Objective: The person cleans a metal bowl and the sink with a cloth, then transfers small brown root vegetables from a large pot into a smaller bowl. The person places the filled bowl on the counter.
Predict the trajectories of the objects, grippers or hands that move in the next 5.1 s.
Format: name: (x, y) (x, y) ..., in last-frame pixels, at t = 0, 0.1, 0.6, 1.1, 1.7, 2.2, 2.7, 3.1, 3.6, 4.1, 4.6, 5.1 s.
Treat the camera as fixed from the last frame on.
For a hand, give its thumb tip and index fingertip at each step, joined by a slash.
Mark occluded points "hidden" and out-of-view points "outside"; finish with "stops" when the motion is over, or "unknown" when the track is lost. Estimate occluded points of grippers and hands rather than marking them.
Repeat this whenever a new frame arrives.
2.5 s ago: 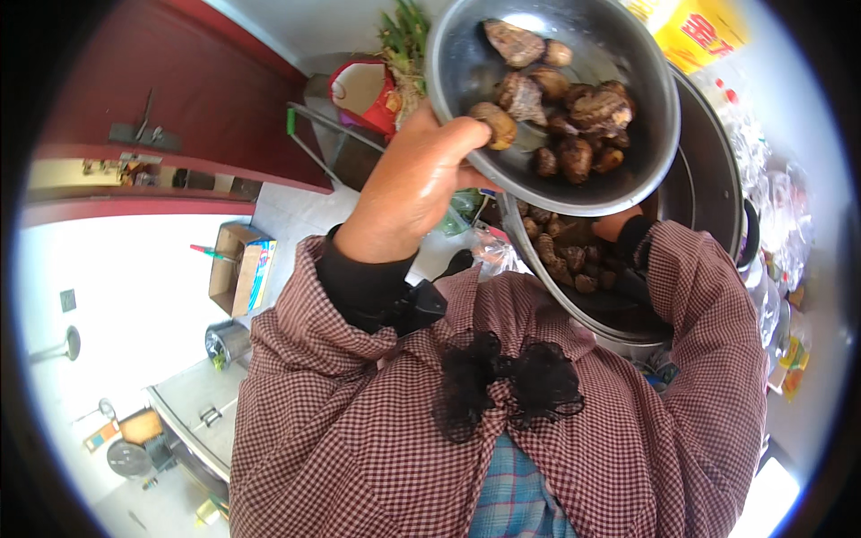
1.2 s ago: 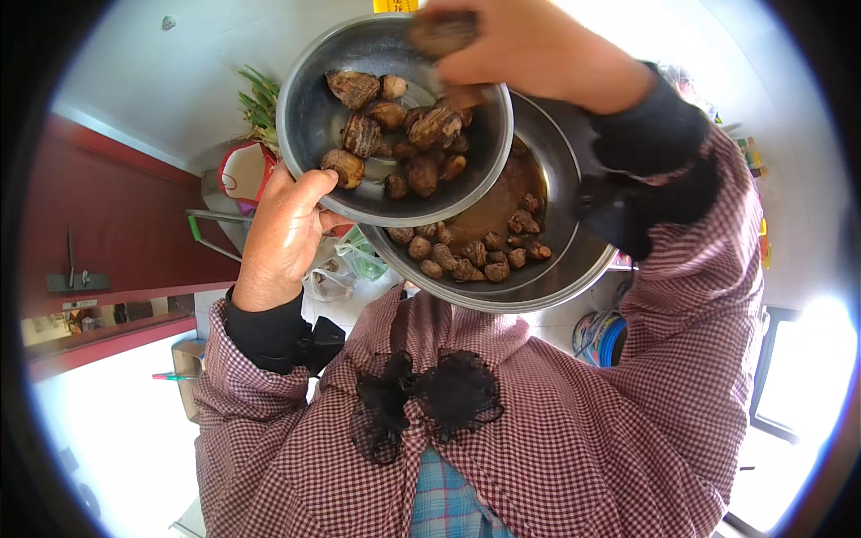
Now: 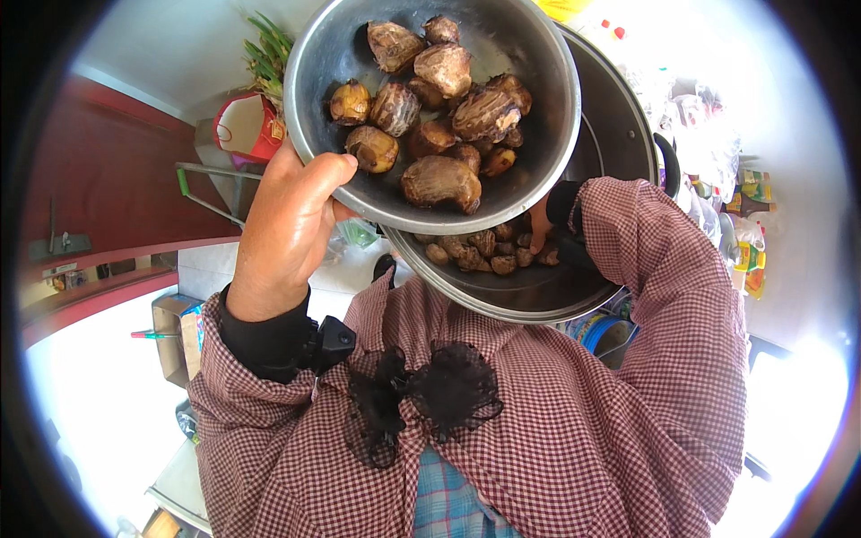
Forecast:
small metal bowl: (432, 102) (433, 101) (438, 99) (439, 99) (425, 98) (396, 96) (411, 87) (417, 88) (424, 89) (406, 77) (363, 82) (375, 87)
handful of brown taro roots: (441, 183) (440, 181) (445, 175) (446, 173) (443, 174) (426, 164) (429, 167) (427, 172) (424, 177) (415, 162) (377, 170) (392, 170)
handful of brown taro roots: hidden hidden hidden hidden hidden (500, 265) (518, 236) (628, 135) (494, 60) (449, 38) (398, 38) (415, 44)
handful of brown taro roots: hidden hidden hidden hidden hidden hidden hidden hidden hidden (514, 117) (463, 112) (479, 111)
left hand: (347, 153)/(360, 119) (346, 151)/(360, 121) (352, 144)/(367, 117) (351, 139)/(368, 116) (349, 150)/(370, 116) (321, 150)/(344, 111) (323, 152)/(340, 116) unknown
right hand: (534, 254)/(529, 218) (535, 254)/(527, 218) (522, 257)/(520, 241) (527, 270)/(516, 254) (512, 278)/(506, 265) (513, 284)/(503, 268) (504, 233)/(483, 230) (646, 137)/(606, 120) outside (520, 142)/(535, 134) (452, 141)/(469, 111) (412, 201)/(403, 173)

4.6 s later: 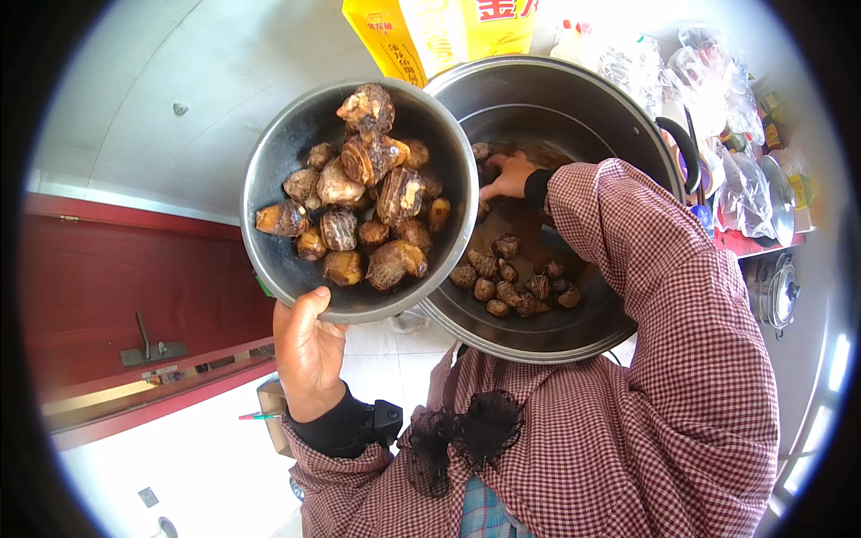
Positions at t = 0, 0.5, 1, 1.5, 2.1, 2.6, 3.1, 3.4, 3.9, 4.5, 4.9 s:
small metal bowl: (359, 199) (368, 201) (371, 203) (381, 203) (405, 203) (388, 194) (386, 212) (386, 219) (385, 221) (389, 216) (412, 209)
handful of brown taro roots: (396, 264) (405, 261) (409, 268) (416, 269) (431, 267) (423, 253) (424, 268) (423, 274) (424, 278) (425, 277) (442, 276)
handful of brown taro roots: (370, 153) (383, 154) (386, 157) (407, 157) (426, 158) (408, 146) (405, 163) (404, 170) (406, 173) (415, 170) (444, 170)
handful of brown taro roots: (483, 168) (493, 164) (505, 159) (520, 153) (384, 186) (366, 202) (367, 220) (368, 227) (368, 229) (373, 225) (395, 219)
handful of brown taro roots: hidden hidden hidden hidden hidden (499, 285) (505, 298) (514, 287) (528, 250) (552, 176) (571, 98)
left hand: (320, 288)/(315, 253) (326, 287)/(326, 254) (327, 295)/(326, 258) (333, 286)/(337, 249) (350, 274)/(358, 235) (338, 268)/(348, 236) (342, 286)/(347, 253) (341, 293)/(346, 261) (342, 295)/(349, 263) (347, 291)/(348, 251) (367, 283)/(369, 237)
right hand: (482, 199)/(490, 164) (467, 263)/(453, 239) (476, 255)/(462, 236) (523, 175)/(517, 157) (409, 120)/(378, 69) (525, 287)/(481, 252) (526, 303)/(477, 283) (529, 298)/(495, 263) (525, 298)/(500, 262) (534, 225)/(512, 183) (572, 144)/(563, 82)

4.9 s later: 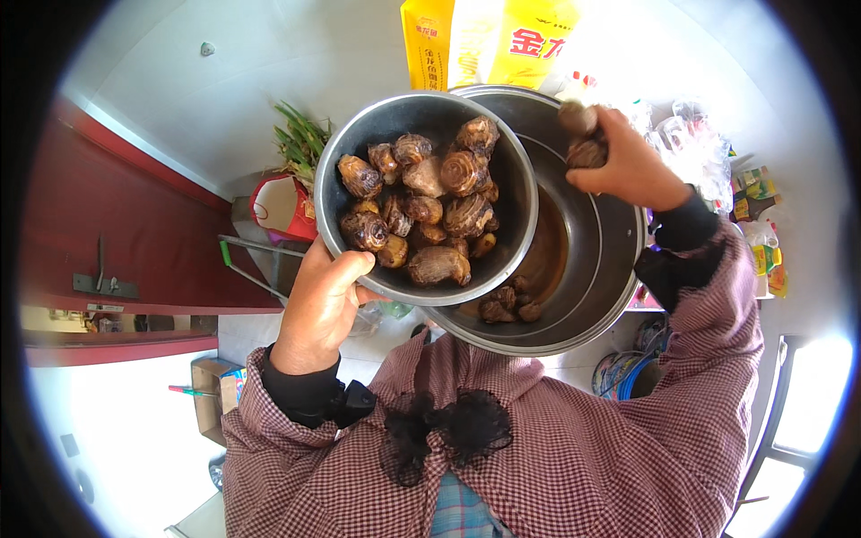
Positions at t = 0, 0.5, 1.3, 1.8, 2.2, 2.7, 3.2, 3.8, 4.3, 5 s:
small metal bowl: (425, 198) (460, 208) (426, 198) (426, 197) (425, 193) (425, 190) (429, 191) (450, 197) (436, 185) (340, 165)
handful of brown taro roots: (583, 139) (470, 198) (438, 188) (441, 186) (439, 185) (436, 186) (443, 185) (464, 190) (442, 169) (316, 147)
handful of brown taro roots: hidden (509, 311) (521, 313) (516, 313) (509, 311) (497, 314) (602, 151) (436, 102) (542, 180) (406, 144)
left hand: (368, 256)/(374, 216) (398, 250)/(410, 217) (364, 253)/(375, 223) (366, 249)/(373, 221) (367, 254)/(376, 222) (368, 253)/(374, 219) (376, 251)/(381, 208) (388, 243)/(399, 198) (372, 236)/(390, 197) (264, 247)/(277, 208)
right hand: (573, 176)/(577, 124) (511, 159)/(515, 95) (501, 319)/(498, 300) (491, 318)/(490, 320) (489, 316)/(469, 315) (493, 330)/(476, 331) (586, 187)/(565, 153) (415, 128)/(408, 108) (520, 211)/(513, 141) (485, 223)/(483, 205)

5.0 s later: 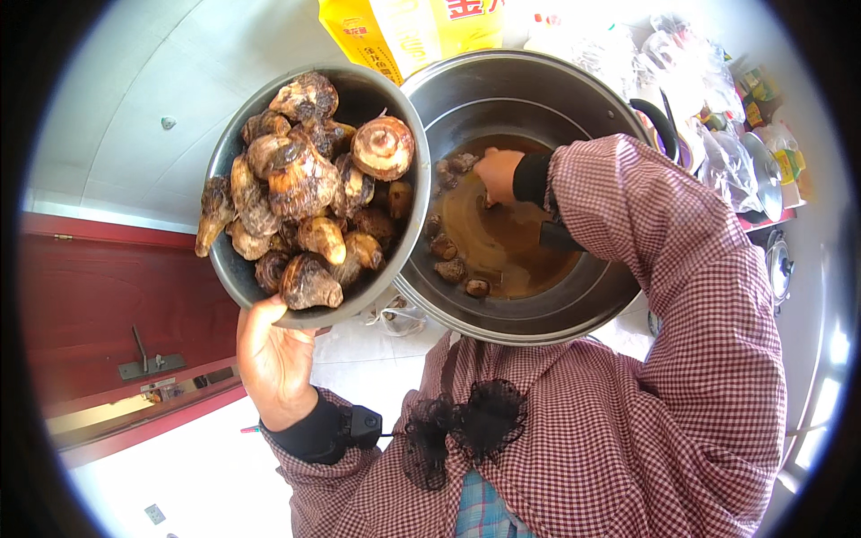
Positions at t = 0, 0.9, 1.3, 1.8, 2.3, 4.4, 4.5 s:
small metal bowl: (318, 196) (319, 231) (327, 233) (341, 237) (392, 206) (338, 231) (341, 232)
handful of brown taro roots: (288, 188) (293, 231) (310, 232) (337, 229) (370, 190) (324, 216) (328, 216)
handful of brown taro roots: (383, 148) (382, 189) (397, 192) (421, 195) (413, 115) (404, 176) (409, 177)
handful of brown taro roots: (457, 167) (438, 186) (433, 192) (421, 207) (383, 255) (370, 259) (373, 260)
left hand: (270, 300)/(272, 258) (279, 333)/(274, 296) (286, 333)/(283, 297) (308, 332)/(301, 287) (356, 281)/(362, 231) (306, 326)/(305, 283) (309, 325)/(308, 281)
right hand: (495, 198)/(489, 179) (438, 200)/(437, 180) (449, 193)/(441, 183) (454, 159)/(449, 149) (452, 237)/(392, 198) (470, 272)/(458, 258) (469, 267)/(457, 252)

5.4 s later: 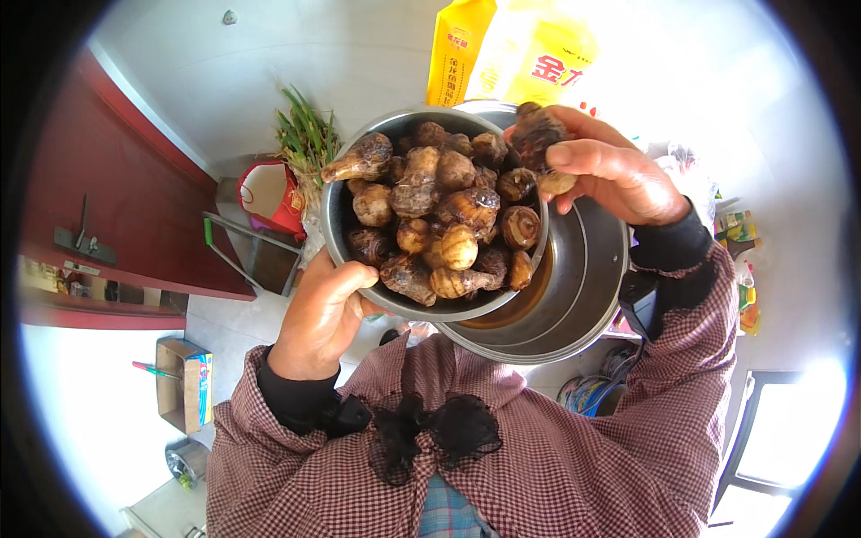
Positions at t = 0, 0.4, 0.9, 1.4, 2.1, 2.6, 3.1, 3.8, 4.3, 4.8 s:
small metal bowl: (436, 214) (449, 234) (444, 229) (445, 226) (371, 176) (390, 191) (443, 200) (448, 188) (581, 426) outside
small dark taro root: hidden hidden hidden hidden (437, 304) hidden hidden hidden (579, 524) outside
handful of brown taro roots: (447, 199) (471, 228) (470, 224) (421, 190) (356, 149) (373, 180) hidden hidden hidden hidden
handful of brown taro roots: (521, 226) (535, 261) (533, 259) (493, 214) (445, 164) (460, 195) (497, 221) (489, 194) (591, 400) outside
handful of brown taro roots: (459, 258) (480, 289) (478, 286) (471, 295) (358, 213) (382, 244) (414, 247) hidden hidden hidden
handful of brown taro roots: (541, 145) (447, 143) (509, 118) (400, 232) (284, 191) (306, 211) (356, 204) hidden hidden hidden
left hand: (370, 268)/(383, 226) (386, 285)/(396, 231) (387, 280)/(396, 224) (391, 272)/(405, 227) (286, 238)/(296, 206) (314, 258)/(322, 217) (346, 253)/(357, 222) (360, 238)/(374, 208) (479, 424)/(497, 393) (561, 533)/(568, 528)
right hand: (541, 153)/(512, 127) (460, 165)/(444, 119) (489, 141)/(480, 102) (431, 261)/(375, 211) (452, 292)/(443, 278) (447, 294)/(441, 286) (538, 213)/(544, 206) (536, 217)/(542, 216) (574, 524)/(575, 506) outside

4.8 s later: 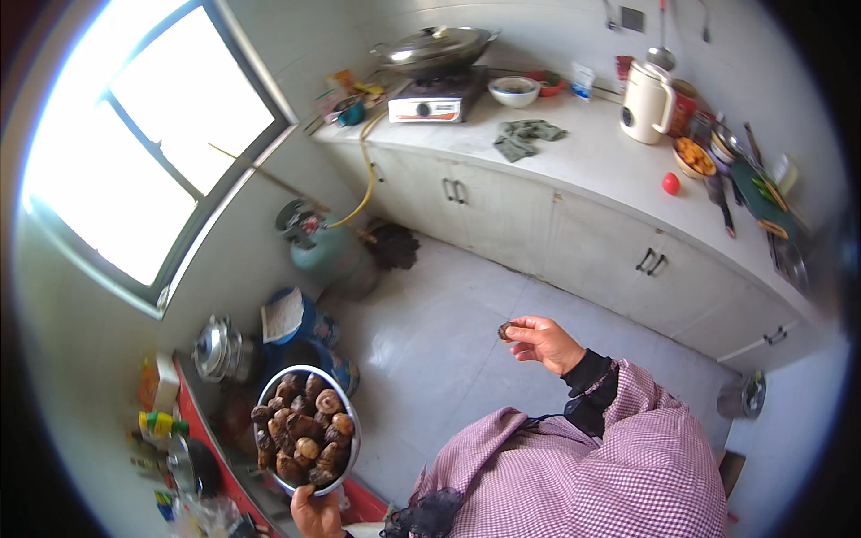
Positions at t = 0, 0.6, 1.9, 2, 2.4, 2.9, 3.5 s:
small metal bowl: (307, 430) (411, 247) (523, 111) (544, 106) (574, 109) stops
small dark taro root: (507, 331) (611, 280) (648, 233) (653, 241) (655, 296) (647, 223) (612, 177)
handful of brown taro roots: (328, 401) (451, 254) hidden hidden hidden hidden hidden
left hand: (322, 490)/(318, 478) (383, 293)/(389, 275) (500, 128)/(504, 124) (521, 119)/(526, 117) (561, 117)/(559, 120) (563, 121)/(559, 114) (604, 174)/(608, 172)
right hand: (509, 330)/(505, 331) (612, 279)/(607, 278) (650, 230)/(650, 233) (656, 239)/(657, 242) (660, 300)/(662, 305) (647, 219)/(652, 225) (610, 177)/(618, 172)

